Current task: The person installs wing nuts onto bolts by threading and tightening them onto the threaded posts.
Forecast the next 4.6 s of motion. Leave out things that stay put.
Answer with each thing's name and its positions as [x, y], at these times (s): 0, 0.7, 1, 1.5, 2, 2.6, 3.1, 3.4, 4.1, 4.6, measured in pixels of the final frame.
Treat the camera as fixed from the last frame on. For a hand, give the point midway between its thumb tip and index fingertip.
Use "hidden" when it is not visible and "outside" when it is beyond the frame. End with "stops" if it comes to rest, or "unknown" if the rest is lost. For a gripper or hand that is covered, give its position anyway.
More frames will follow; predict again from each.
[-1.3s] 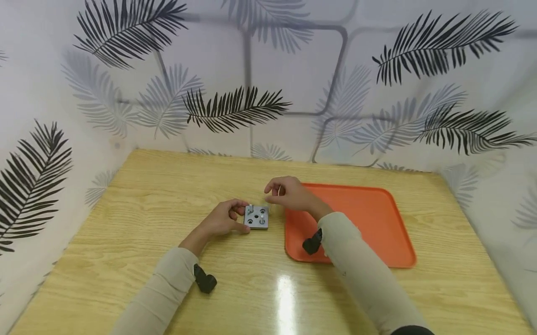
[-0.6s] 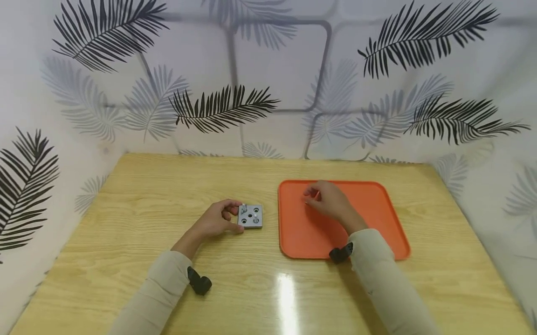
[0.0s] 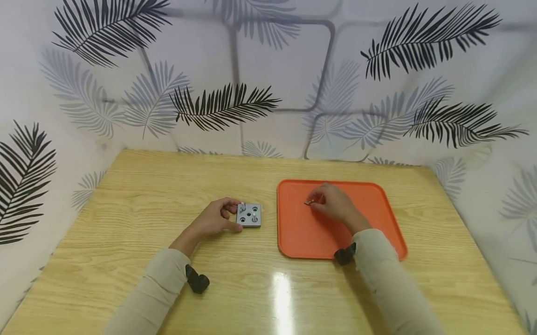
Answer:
small metal wing nut: [308, 203] [297, 198] [282, 201] [259, 208] [254, 213] stops
right hand: [307, 201] [298, 201] [283, 202] [261, 208] [255, 212] [255, 212] [256, 213] [254, 213] [263, 203] [256, 208]

